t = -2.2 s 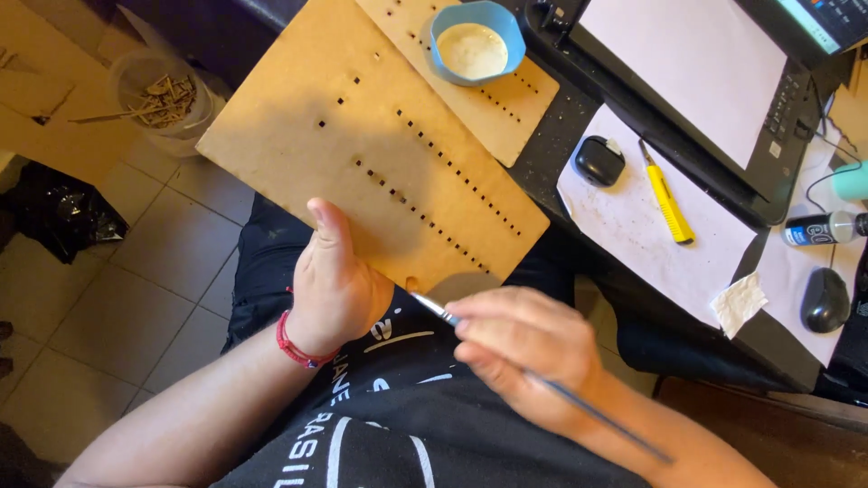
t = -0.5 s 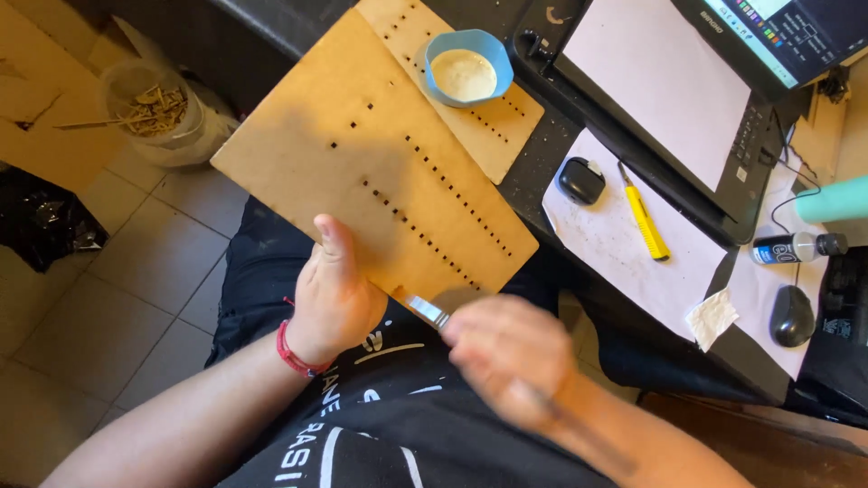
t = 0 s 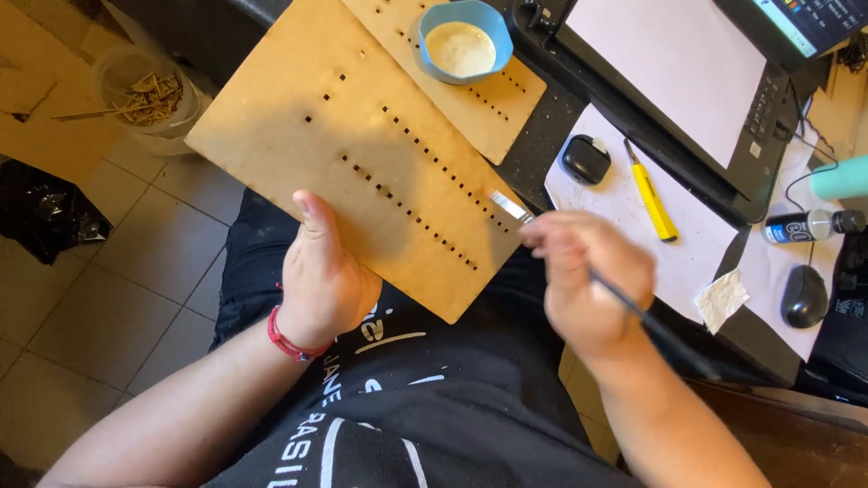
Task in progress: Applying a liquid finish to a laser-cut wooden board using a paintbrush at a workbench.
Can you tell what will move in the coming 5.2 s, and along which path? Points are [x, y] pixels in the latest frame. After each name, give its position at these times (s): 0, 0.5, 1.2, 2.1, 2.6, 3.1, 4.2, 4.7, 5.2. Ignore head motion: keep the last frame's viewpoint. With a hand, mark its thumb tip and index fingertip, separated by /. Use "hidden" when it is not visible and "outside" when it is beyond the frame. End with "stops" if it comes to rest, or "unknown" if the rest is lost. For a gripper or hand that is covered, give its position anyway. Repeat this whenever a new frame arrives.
laser-cut wooden board: [358, 157] [355, 154] [343, 147] [342, 149] [339, 148] [336, 153] [338, 154] [351, 151] [337, 158]
black-handled paintbrush: [597, 279] [562, 347] [569, 353] [595, 349] [591, 356] [566, 350] [572, 318] [561, 350] [567, 334]
left hand: [297, 200]/[350, 173] [312, 205]/[328, 174] [353, 235]/[273, 193] [361, 230]/[269, 183] [357, 221]/[268, 178] [359, 226]/[267, 196] [350, 252]/[271, 203] [277, 190]/[316, 162] [345, 243]/[291, 234]
right hand: [561, 239]/[534, 236] [505, 305]/[497, 313] [508, 318]/[507, 333] [559, 311]/[540, 322] [557, 321]/[536, 312] [529, 315]/[508, 314] [532, 274]/[512, 281] [517, 320]/[510, 296] [507, 305]/[496, 292]

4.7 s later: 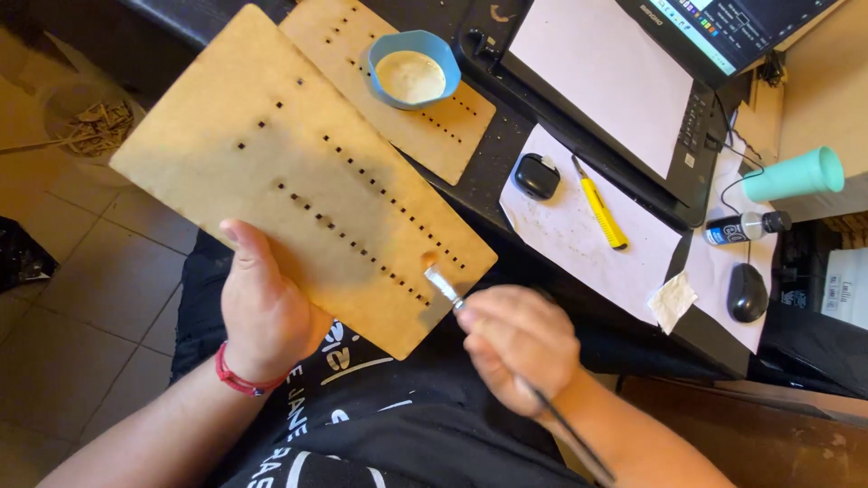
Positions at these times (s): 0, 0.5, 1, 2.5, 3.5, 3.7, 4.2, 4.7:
laser-cut wooden board: [306, 184] [290, 193] [286, 195] [310, 190] stops
black-handled paintbrush: [515, 369] [519, 353] [514, 345] [512, 360] [525, 390] [514, 407] [581, 363] [477, 400]
left hand: [229, 227]/[272, 196] [304, 275]/[242, 273] [250, 302]/[246, 218] [318, 277]/[245, 243] [321, 285]/[230, 222] [331, 283]/[229, 216] [313, 279]/[226, 232] [312, 274]/[233, 239]
right hand: [472, 343]/[466, 319] [461, 329]/[452, 316] [450, 308]/[451, 296] [445, 314]/[448, 324] [470, 342]/[489, 353] [461, 348]/[484, 360] [531, 291]/[536, 310] [418, 342]/[433, 348]

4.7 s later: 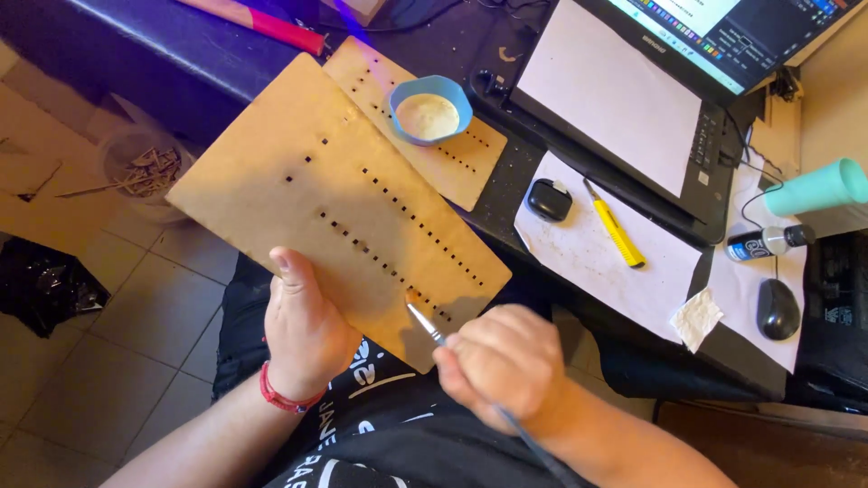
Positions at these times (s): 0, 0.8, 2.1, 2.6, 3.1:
laser-cut wooden board: [340, 213] [333, 214] [203, 178] outside [166, 80]
black-handled paintbrush: [495, 404] [534, 338] [533, 312] [516, 305] [502, 275]
left hand: [340, 291]/[273, 258] [325, 293]/[280, 276] [186, 219]/[161, 185] [119, 43]/outside [120, 91]/[101, 72]
right hand: [438, 348]/[453, 356] [479, 270]/[497, 291] [500, 283]/[495, 272] [487, 289]/[481, 280] [476, 278]/[471, 268]

